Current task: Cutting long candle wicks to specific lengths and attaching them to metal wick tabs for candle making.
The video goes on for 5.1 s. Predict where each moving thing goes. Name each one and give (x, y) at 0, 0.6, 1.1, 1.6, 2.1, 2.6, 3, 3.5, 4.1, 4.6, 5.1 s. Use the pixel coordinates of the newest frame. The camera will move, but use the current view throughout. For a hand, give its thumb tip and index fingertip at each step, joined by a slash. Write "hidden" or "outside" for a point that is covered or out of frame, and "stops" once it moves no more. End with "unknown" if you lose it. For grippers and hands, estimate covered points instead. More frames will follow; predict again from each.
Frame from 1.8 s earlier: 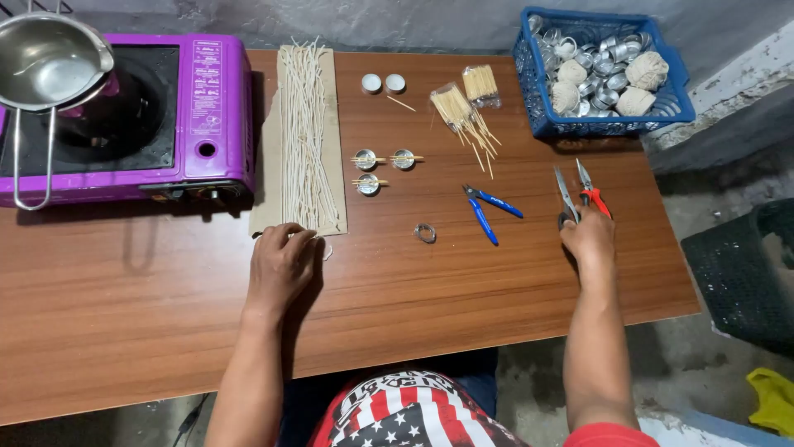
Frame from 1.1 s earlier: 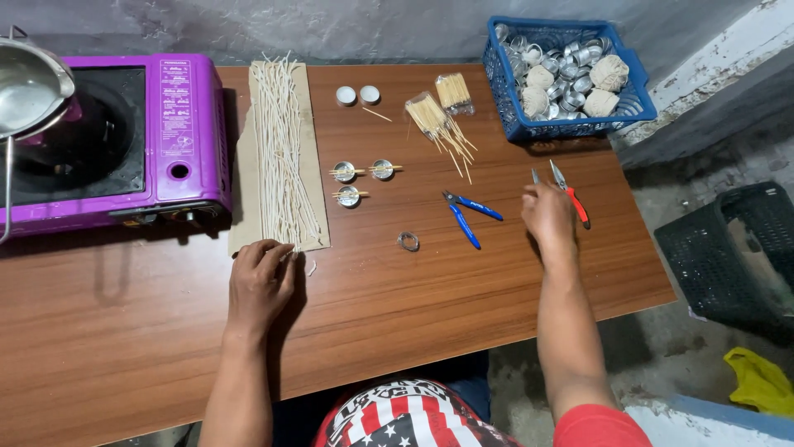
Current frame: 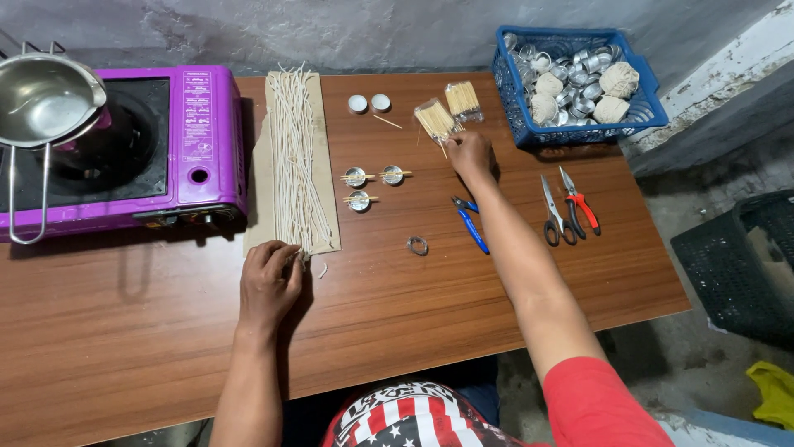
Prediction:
pair of wooden toothpicks: hidden hidden hidden hidden (474, 157) (424, 207) (380, 244) (375, 252) stops
left hand: (298, 255)/(297, 250) (297, 254)/(297, 249) (297, 253)/(296, 249) (296, 253)/(296, 249) (296, 253)/(295, 248) (342, 256)/(345, 246) (371, 249)/(368, 241) (370, 254)/(367, 250) (366, 254)/(357, 246) (366, 253)/(355, 242) (357, 252)/(350, 249)
right hand: (447, 149)/(445, 142) (460, 150)/(456, 150) (462, 152)/(461, 148) (463, 157)/(463, 151) (481, 167)/(477, 169) (433, 215)/(429, 209) (388, 249)/(383, 245) (380, 254)/(374, 248) (380, 258)/(371, 247) (381, 261)/(376, 252) (386, 265)/(382, 251)

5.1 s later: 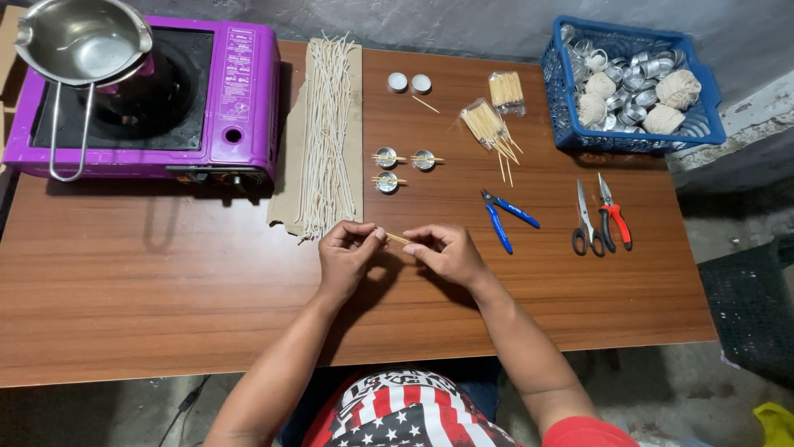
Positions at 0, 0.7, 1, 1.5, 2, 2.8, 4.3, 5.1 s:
left hand: (381, 233)/(375, 229) (384, 235)/(374, 224) (387, 243)/(389, 237) (384, 243)/(384, 241) (386, 246)/(385, 242) (380, 240)/(379, 239) (390, 242)/(390, 239) (390, 241)/(390, 239)

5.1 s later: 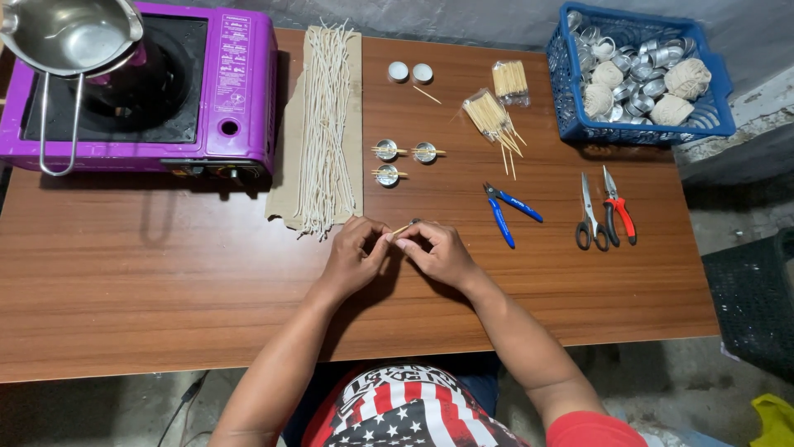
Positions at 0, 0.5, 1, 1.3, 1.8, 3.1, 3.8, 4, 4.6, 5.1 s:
pair of wooden toothpicks: (397, 232) (396, 236) (396, 236) (396, 235) (400, 250) (391, 235) (399, 260) (395, 266) (391, 243) (390, 233)
small coil of wire: (416, 222) (415, 220) (415, 218) (417, 222) (427, 214) (422, 224) (422, 221) (424, 220) (434, 221) (424, 224)
left hand: (390, 236)/(390, 234) (391, 241)/(391, 239) (391, 240)/(391, 238) (388, 240)/(389, 237) (392, 261)/(397, 261) (390, 238)/(393, 236) (394, 269)/(398, 268) (387, 268)/(386, 267) (388, 247)/(385, 243) (384, 239)/(389, 236)
right hand: (397, 242)/(397, 237) (403, 230)/(399, 231) (404, 232)/(398, 231) (398, 242)/(397, 241) (405, 247)/(404, 247) (394, 242)/(393, 240) (402, 254)/(398, 253) (396, 259)/(402, 260) (398, 243)/(398, 242) (393, 243)/(392, 241)

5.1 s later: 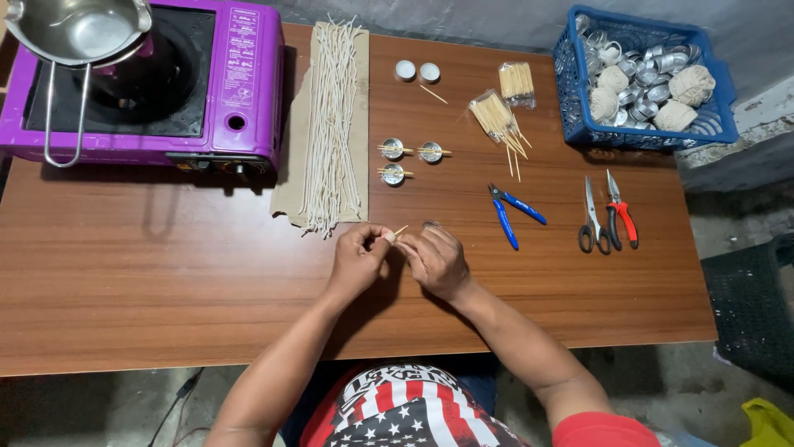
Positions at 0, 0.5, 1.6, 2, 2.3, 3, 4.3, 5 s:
pair of wooden toothpicks: (396, 233) (400, 240) (399, 250) (401, 233) stops
left hand: (389, 238)/(394, 236) (396, 243)/(399, 241) (395, 254)/(393, 250) (391, 238)/(392, 238) (400, 239)/(403, 238) stops
right hand: (399, 244)/(398, 241) (403, 243)/(401, 245) (406, 251)/(410, 250) (402, 243)/(404, 240) (407, 239)/(407, 236) (410, 234)/(406, 231) stops

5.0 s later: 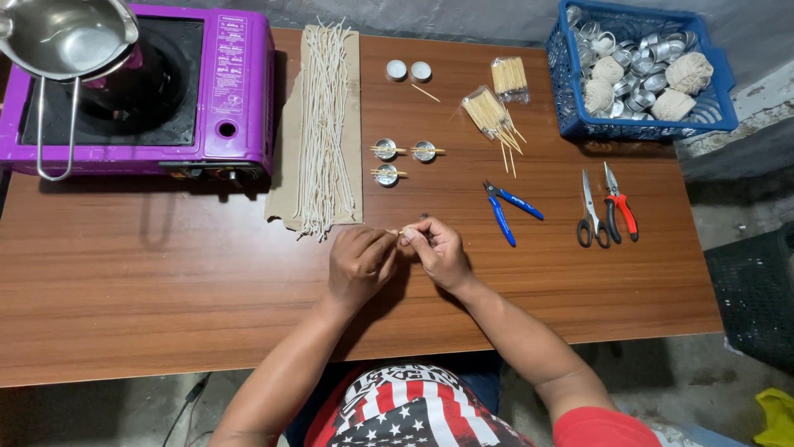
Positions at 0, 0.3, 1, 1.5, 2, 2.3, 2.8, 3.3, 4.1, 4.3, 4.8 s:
right hand: (407, 231)/(404, 235) (407, 230)/(404, 233) (404, 234)/(400, 237) (403, 235)/(399, 237) (401, 237)/(397, 238) (400, 239)/(396, 239) (400, 235)/(396, 237) (401, 238)/(399, 240) (411, 239)/(404, 233) (413, 240)/(407, 236) (494, 221)/(520, 190)

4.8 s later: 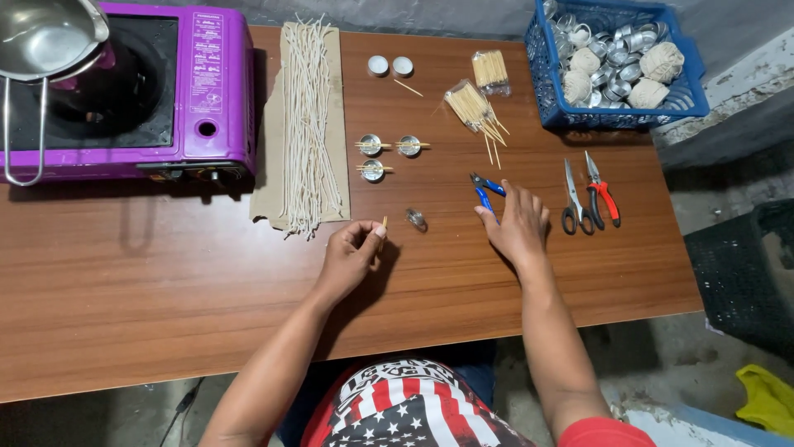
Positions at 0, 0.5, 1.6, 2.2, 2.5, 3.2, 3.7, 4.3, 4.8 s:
small coil of wire: (417, 220) (417, 220) (417, 220) (417, 220) (417, 220) (417, 220) (417, 210) (514, 193) (514, 193)
blue-handled wire cutters: (489, 195) (446, 251) (405, 269) (406, 268) (409, 275) (530, 190) (536, 198) stops
left hand: (383, 230)/(386, 231) (380, 229)/(384, 230) (385, 231)/(388, 231) (387, 232)/(389, 232) (381, 230)/(384, 231) (372, 226)/(379, 226) (366, 222)/(372, 223) (384, 240)/(384, 239) (384, 243)/(385, 236)
right hand: (481, 213)/(505, 182) (456, 249)/(435, 240) (409, 263)/(395, 261) (406, 262)/(395, 267) (417, 272)/(396, 272) (516, 195)/(544, 182) (416, 234)/(411, 214) (410, 239)/(404, 228) (407, 233)/(402, 232)

